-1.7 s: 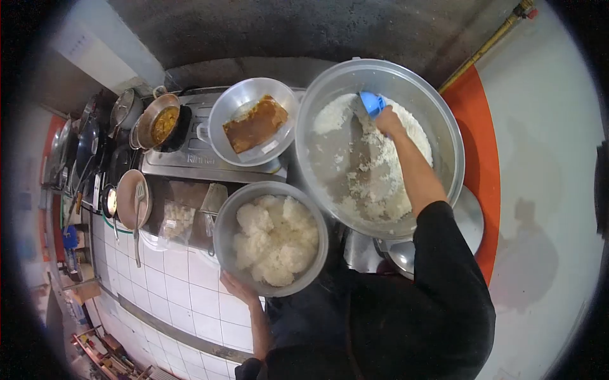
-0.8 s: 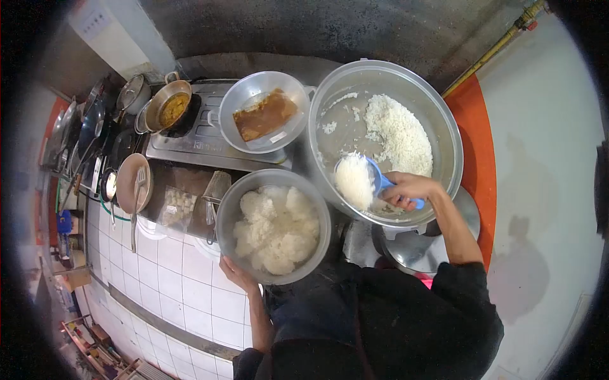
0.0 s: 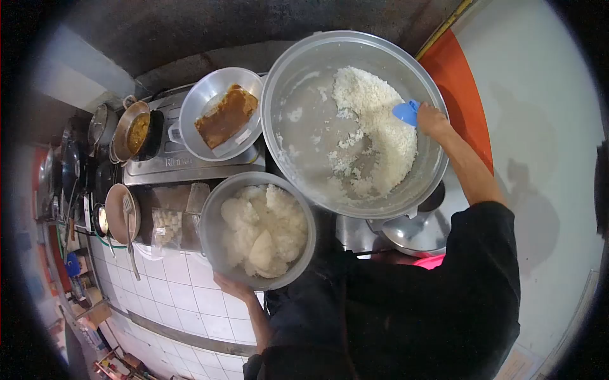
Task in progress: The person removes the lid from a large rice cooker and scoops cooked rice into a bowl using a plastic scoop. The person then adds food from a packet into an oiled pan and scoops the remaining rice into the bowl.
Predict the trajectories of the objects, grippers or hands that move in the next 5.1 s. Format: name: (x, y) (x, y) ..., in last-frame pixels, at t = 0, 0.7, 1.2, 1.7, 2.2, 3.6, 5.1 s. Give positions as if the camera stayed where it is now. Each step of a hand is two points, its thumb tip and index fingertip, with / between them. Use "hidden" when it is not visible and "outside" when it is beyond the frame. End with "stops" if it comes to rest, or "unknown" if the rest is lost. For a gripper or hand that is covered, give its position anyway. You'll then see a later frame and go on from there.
blue plastic scoop: (407, 113) (386, 152) (359, 177) (265, 222) (398, 103) (321, 172) (351, 190)
right hand: (423, 113)/(427, 108) (410, 159)/(412, 159) (370, 191)/(372, 188) (295, 236)/(295, 214) (413, 106)/(416, 101) (337, 192)/(322, 168) (373, 197)/(354, 188)

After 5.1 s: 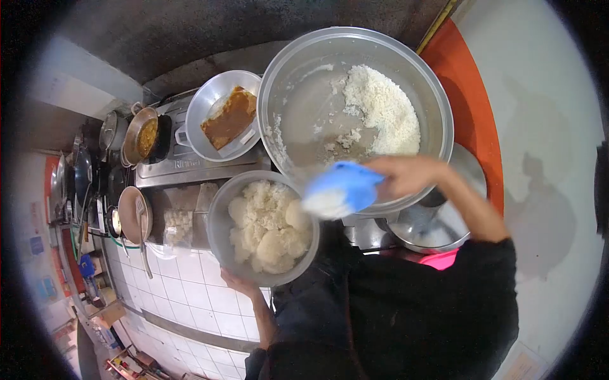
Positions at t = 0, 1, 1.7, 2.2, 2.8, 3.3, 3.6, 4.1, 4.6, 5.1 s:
blue plastic scoop: (347, 187) (357, 179) (284, 189) (406, 113) (397, 139) (380, 162) (346, 169) (298, 186) (318, 143) (402, 118)
right hand: (369, 194)/(350, 185) (379, 168)/(376, 166) (322, 193)/(312, 164) (420, 107)/(421, 103) (422, 134)/(422, 134) (400, 163)/(405, 163) (354, 182)/(352, 178) (321, 207)/(311, 180) (341, 169)/(344, 143) (414, 109)/(415, 105)

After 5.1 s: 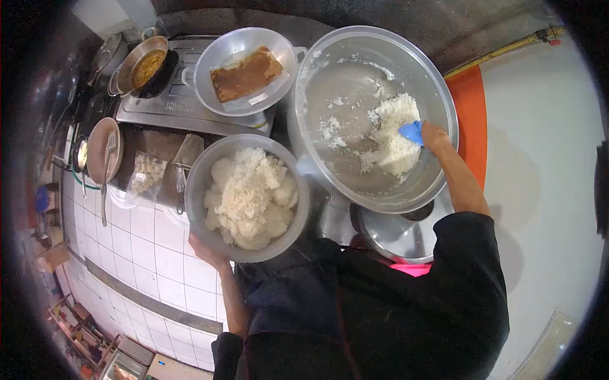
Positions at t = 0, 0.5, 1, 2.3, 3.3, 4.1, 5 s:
blue plastic scoop: (412, 133) (404, 142) (397, 153) (301, 200) (370, 136) (407, 129) (359, 167)
left hand: (203, 228)/(195, 222) (194, 235)/(193, 223) (193, 239)/(191, 228) (245, 266)/(230, 231) (200, 234)/(199, 233) (202, 222)/(186, 221) unknown
right hand: (427, 129)/(428, 127) (419, 144)/(419, 137) (414, 155)/(411, 147) (305, 230)/(302, 220) (379, 166)/(380, 159) (424, 136)/(426, 139) (367, 170)/(361, 166)

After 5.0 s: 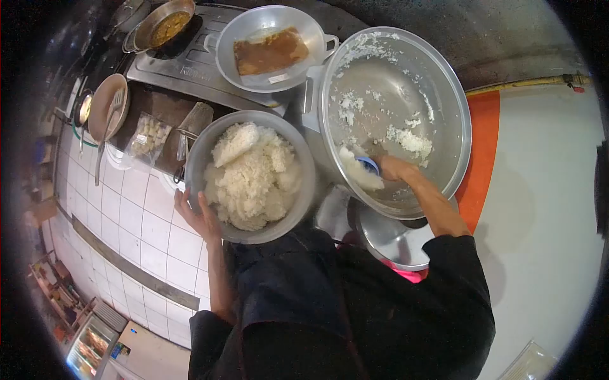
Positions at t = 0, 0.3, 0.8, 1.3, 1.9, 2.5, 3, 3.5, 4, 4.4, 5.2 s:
blue plastic scoop: (367, 166) (375, 146) (275, 167) (335, 122) (417, 126) (350, 129) (286, 188) (375, 102) (398, 78) (347, 124) (354, 111)
right hand: (375, 171)/(370, 165) (380, 161)/(370, 146) (301, 180)/(301, 154) (348, 153)/(360, 124) (429, 130)/(432, 121) (361, 152)/(362, 149) (312, 207)/(317, 180) (381, 116)/(391, 107) (386, 94)/(384, 93) (368, 126)/(369, 111) (372, 123)/(370, 111)

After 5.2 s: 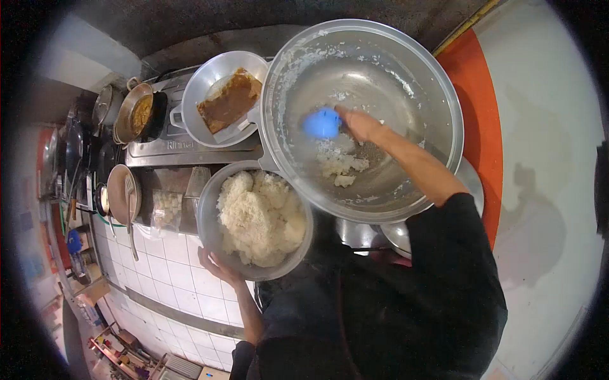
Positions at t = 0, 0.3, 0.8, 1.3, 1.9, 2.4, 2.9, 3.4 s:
blue plastic scoop: (323, 123) (376, 109) (354, 132) (380, 148) (340, 171) (306, 172) (354, 108) (354, 175)
right hand: (345, 128)/(339, 116) (386, 126)/(384, 111) (372, 139)/(367, 125) (397, 155)/(400, 145) (359, 182)/(365, 184) (326, 190)/(317, 166) (370, 126)/(371, 117) (362, 162)/(355, 158)

